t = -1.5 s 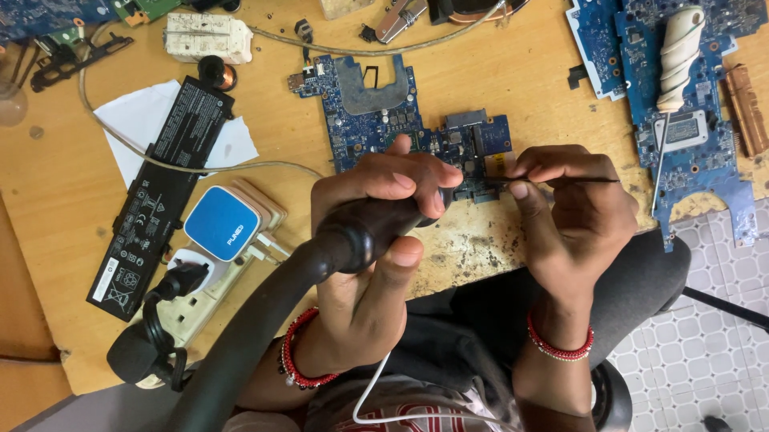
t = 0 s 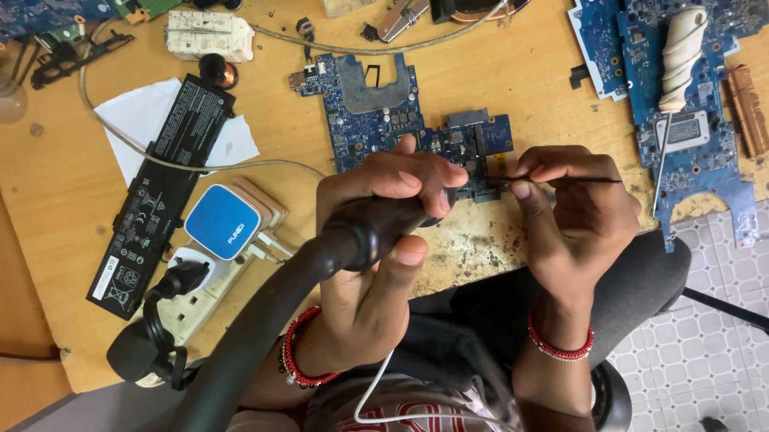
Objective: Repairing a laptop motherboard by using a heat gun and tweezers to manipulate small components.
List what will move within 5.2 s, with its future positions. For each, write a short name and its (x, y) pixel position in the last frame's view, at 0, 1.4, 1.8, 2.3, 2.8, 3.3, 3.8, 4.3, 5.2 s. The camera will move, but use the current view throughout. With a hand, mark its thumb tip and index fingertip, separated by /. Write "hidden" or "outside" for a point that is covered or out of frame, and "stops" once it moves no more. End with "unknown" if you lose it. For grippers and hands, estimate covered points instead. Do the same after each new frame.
left hand: (413, 244)/(407, 192) (412, 240)/(403, 194) (412, 239)/(403, 194) (409, 239)/(405, 192) (407, 240)/(401, 193) (401, 236)/(392, 187) (403, 236)/(395, 191) stops

